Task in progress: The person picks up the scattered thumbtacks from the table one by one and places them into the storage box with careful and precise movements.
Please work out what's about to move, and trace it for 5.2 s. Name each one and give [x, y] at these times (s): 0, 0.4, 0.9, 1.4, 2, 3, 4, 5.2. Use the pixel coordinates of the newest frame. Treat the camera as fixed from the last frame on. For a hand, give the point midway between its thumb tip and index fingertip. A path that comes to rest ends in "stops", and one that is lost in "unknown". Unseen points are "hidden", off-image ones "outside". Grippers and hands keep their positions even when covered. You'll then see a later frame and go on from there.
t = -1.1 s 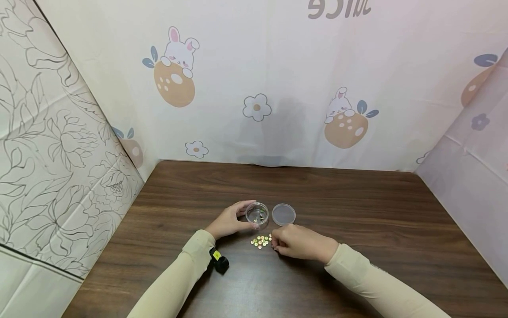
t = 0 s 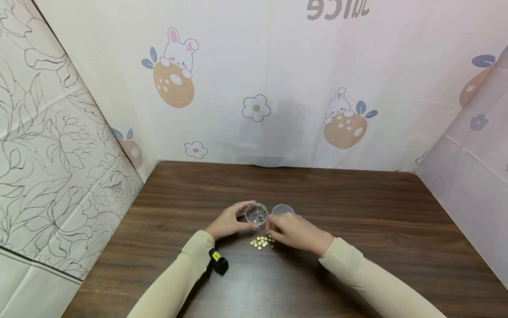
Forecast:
gold thumbtack: [268, 231] [264, 221] [261, 217] [259, 215] hidden hidden hidden hidden
gold thumbtack: hidden [273, 240] [273, 240] [273, 240] [273, 240] [273, 239] [273, 240] [268, 222]
right hand: [276, 233] [273, 223] [269, 217] [268, 215] [274, 219] [282, 239] [283, 241] [276, 223]

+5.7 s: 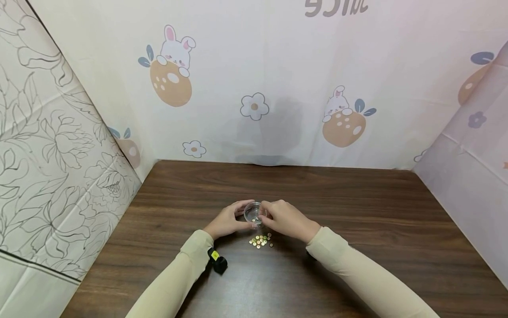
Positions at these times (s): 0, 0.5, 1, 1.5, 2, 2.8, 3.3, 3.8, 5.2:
gold thumbtack: [269, 235] [269, 235] [269, 235] [269, 235] [269, 234] [269, 233] [269, 233] [267, 219] [258, 217]
right hand: [268, 218] [265, 217] [272, 219] [275, 227] [278, 233] [279, 234] [277, 231] [275, 221] [268, 217]

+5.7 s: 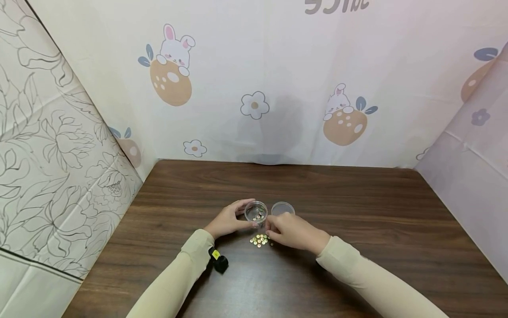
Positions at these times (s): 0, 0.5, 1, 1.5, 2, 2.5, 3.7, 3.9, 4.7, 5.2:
gold thumbtack: [271, 244] [271, 244] [272, 243] [271, 242] [269, 240] [260, 217] [254, 210] hidden hidden hidden
right hand: [275, 234] [280, 246] [282, 244] [281, 244] [280, 241] [270, 220] [262, 211] [265, 214] [275, 234] [277, 236]

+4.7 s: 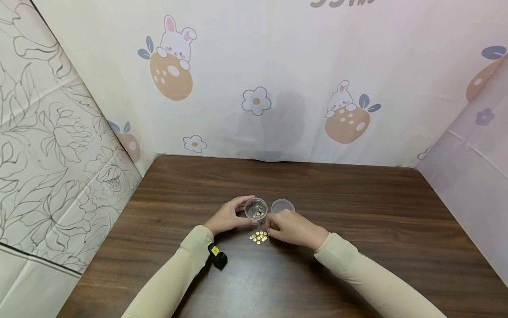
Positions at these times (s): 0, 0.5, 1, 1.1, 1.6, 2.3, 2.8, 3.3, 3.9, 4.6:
gold thumbtack: [268, 234] [269, 234] [268, 234] [268, 233] [269, 233] [268, 224] [262, 215] [256, 209] [253, 206] hidden
right hand: [275, 232] [278, 234] [278, 234] [278, 234] [279, 233] [277, 225] [273, 217] [265, 211] [262, 207] [269, 217]

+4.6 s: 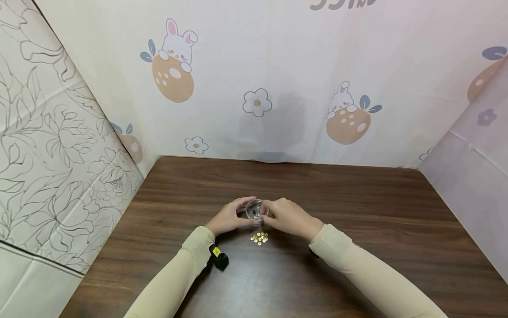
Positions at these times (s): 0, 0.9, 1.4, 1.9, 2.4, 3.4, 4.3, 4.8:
gold thumbtack: [265, 234] [266, 234] [266, 234] [267, 234] [268, 233] [266, 222] [255, 210] [257, 209]
right hand: [270, 218] [276, 234] [275, 234] [277, 234] [277, 234] [273, 224] [263, 212] [265, 211]

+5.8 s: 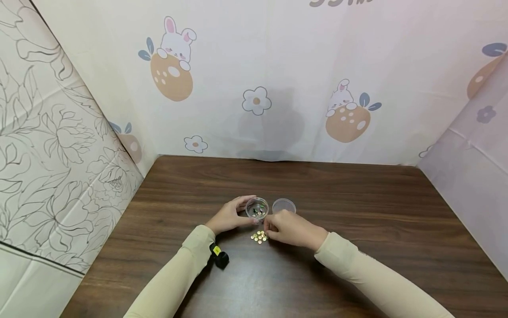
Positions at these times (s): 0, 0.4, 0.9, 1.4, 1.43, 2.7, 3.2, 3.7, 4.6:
gold thumbtack: [265, 238] [267, 237] [267, 237] [267, 236] [267, 235] [261, 210] [254, 208] [252, 207] hidden
right hand: [275, 234] [276, 238] [276, 238] [276, 235] [276, 235] [269, 211] [262, 209] [261, 208] [267, 218]

